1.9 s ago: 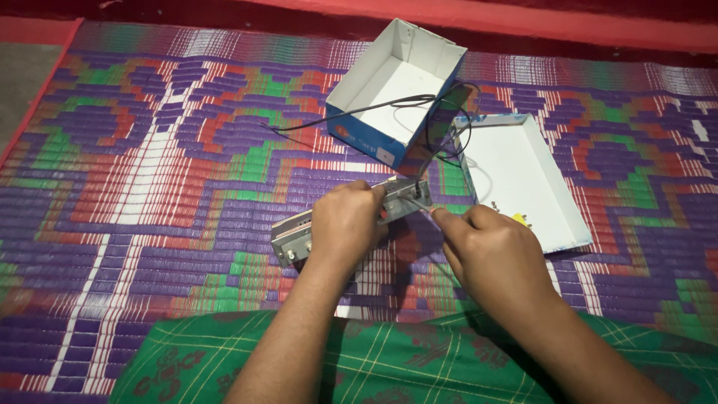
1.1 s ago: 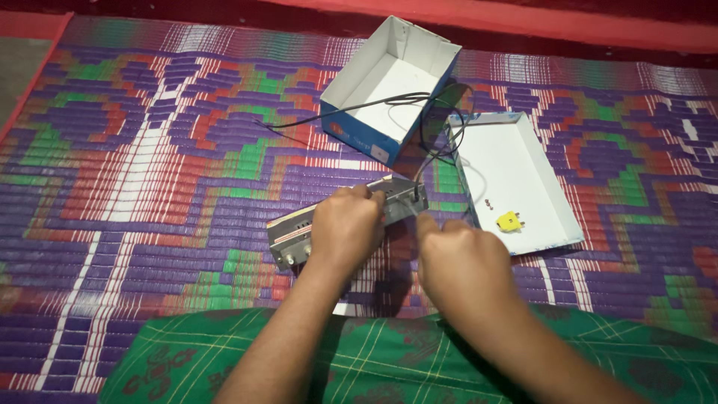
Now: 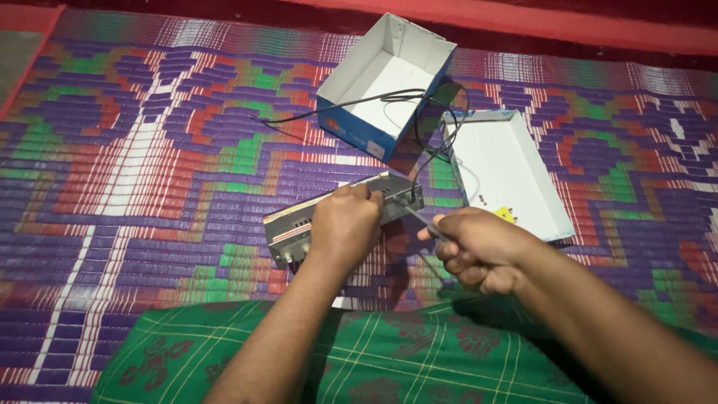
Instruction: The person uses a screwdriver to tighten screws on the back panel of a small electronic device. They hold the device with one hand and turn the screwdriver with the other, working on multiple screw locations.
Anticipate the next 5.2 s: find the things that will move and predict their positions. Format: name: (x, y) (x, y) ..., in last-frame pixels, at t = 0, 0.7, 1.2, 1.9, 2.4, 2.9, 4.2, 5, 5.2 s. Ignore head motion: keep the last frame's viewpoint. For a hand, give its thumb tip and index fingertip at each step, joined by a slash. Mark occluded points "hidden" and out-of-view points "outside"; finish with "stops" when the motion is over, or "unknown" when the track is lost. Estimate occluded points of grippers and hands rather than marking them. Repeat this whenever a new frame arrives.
screwdriver with gray handle: (435, 231) (445, 226) (432, 215) (423, 213) (411, 221) (419, 217) (428, 235) (420, 227) (420, 228)
right hand: (439, 223)/(427, 236) (449, 233)/(446, 219) (445, 235)/(435, 215) (448, 233)/(431, 211) (421, 242)/(427, 236) (420, 227)/(423, 222) (419, 238)/(422, 242) (428, 247)/(428, 225) (426, 249)/(427, 229)

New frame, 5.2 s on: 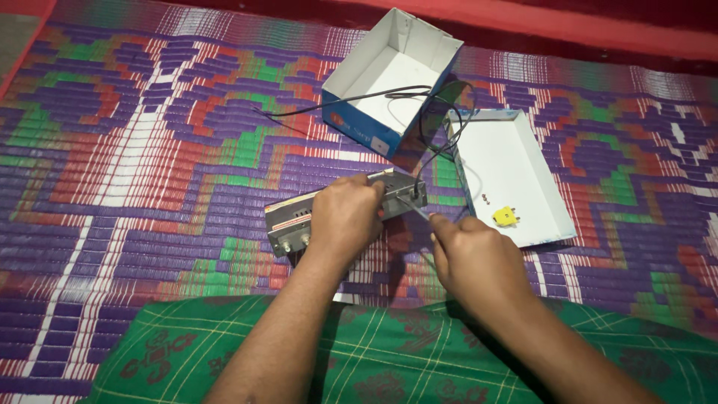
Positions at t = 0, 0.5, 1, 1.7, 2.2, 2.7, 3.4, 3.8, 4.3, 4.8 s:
gray metal set-top box with black cord: (346, 212) (345, 212) (346, 212) (345, 201) (349, 199) (351, 191) (349, 193) (351, 197) (357, 202) (358, 203)
screwdriver with gray handle: (430, 220) (428, 217) (419, 213) (452, 241) (451, 243) (446, 237) (448, 229) (460, 217) (453, 203) (448, 197)
left hand: (371, 211)/(375, 197) (372, 212)/(375, 198) (376, 209)/(376, 200) (379, 210)/(383, 201) (378, 197)/(389, 182) (379, 179)/(386, 166) (381, 192)/(375, 163) (381, 202)/(378, 191) (389, 203)/(384, 195) (386, 204)/(384, 195)
right hand: (435, 241)/(436, 221) (434, 239)/(436, 220) (422, 253)/(432, 234) (455, 234)/(458, 238) (436, 252)/(455, 252) (431, 245)/(438, 237) (439, 243)/(440, 219) (452, 225)/(460, 208) (456, 220)/(453, 197) (457, 217)/(453, 201)

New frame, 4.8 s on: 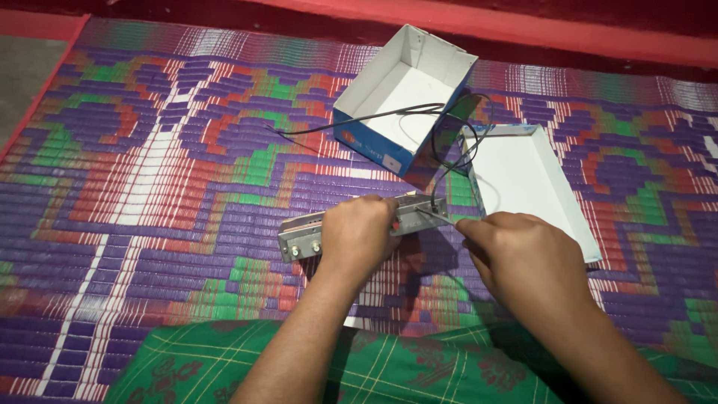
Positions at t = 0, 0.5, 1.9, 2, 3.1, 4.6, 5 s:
screwdriver with gray handle: (457, 224) (444, 216) (452, 260) (442, 263) (452, 223) (428, 230) (436, 236)
right hand: (467, 246)/(462, 229) (481, 232)/(469, 222) (462, 252)/(442, 255) (455, 255)/(434, 258) (493, 242)/(452, 219) (451, 261)/(442, 234) (436, 250)/(441, 251)

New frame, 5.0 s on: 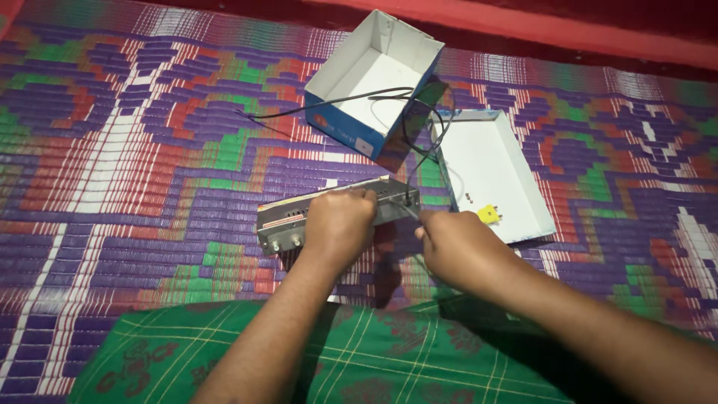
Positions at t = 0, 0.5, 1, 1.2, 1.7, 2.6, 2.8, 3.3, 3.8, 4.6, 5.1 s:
screwdriver with gray handle: (417, 218) (429, 236) (416, 246) (414, 244) (413, 259) (434, 239) (434, 244) (414, 251) (428, 254) (408, 228) (418, 228)
right hand: (418, 231)/(422, 232) (425, 221)/(405, 229) (421, 232)/(401, 221) (417, 226)/(402, 229) (400, 239)/(387, 238) (425, 225)/(410, 238) (429, 223)/(402, 230) (418, 230)/(399, 223) (427, 238)/(404, 220) (425, 255)/(419, 225) (421, 229)/(419, 243)

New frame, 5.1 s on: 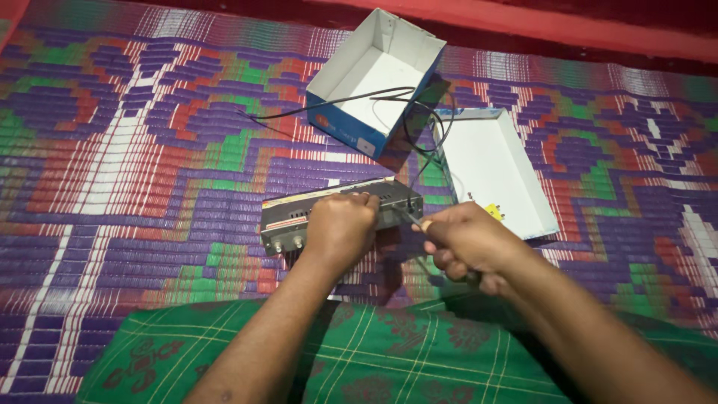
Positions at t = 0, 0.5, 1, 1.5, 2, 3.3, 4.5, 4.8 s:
gray metal set-top box with black cord: (341, 214) (342, 216) (342, 213) (342, 203) (344, 199) stops
screwdriver with gray handle: (423, 228) (417, 250) (425, 262) (446, 234) (448, 225) (463, 203) (466, 197) (466, 197)
left hand: (368, 215)/(366, 211) (371, 216)/(367, 210) (370, 213)/(368, 207) (373, 210)/(396, 175) (376, 208)/(399, 175) (377, 204)/(399, 180) stops
right hand: (427, 229)/(424, 243) (422, 236)/(402, 227) (423, 244)/(414, 237) (440, 227)/(437, 211) (449, 221)/(446, 208) (465, 212)/(468, 197) (468, 204)/(468, 190) (467, 205)/(465, 191)

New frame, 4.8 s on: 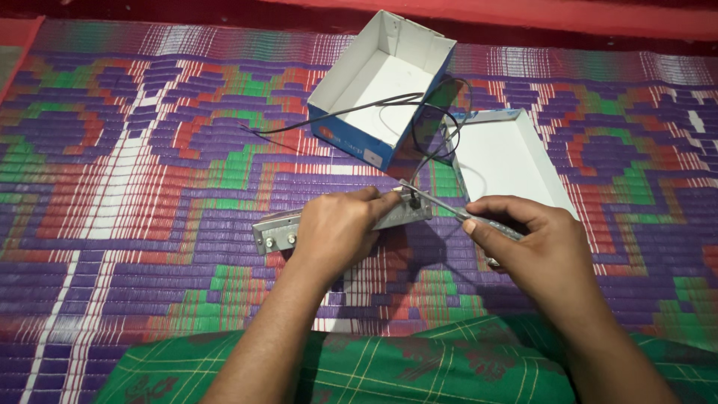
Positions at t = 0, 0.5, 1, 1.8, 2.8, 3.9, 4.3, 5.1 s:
screwdriver with gray handle: (469, 218) (471, 224) (463, 236) (453, 240) (451, 240) (453, 240) (454, 231) (451, 215)
left hand: (374, 224)/(398, 196) (375, 224)/(391, 201) (373, 228)/(378, 192) (373, 226)/(375, 206) (372, 227)/(376, 206) (374, 231)/(378, 205) (373, 231)/(382, 206) (391, 245)/(383, 217)
right hand: (470, 227)/(468, 210) (475, 239)/(481, 208) (464, 247)/(468, 225) (455, 251)/(461, 237) (453, 250)/(460, 234) (451, 256)/(466, 238) (462, 243)/(471, 222) (469, 227)/(470, 195)

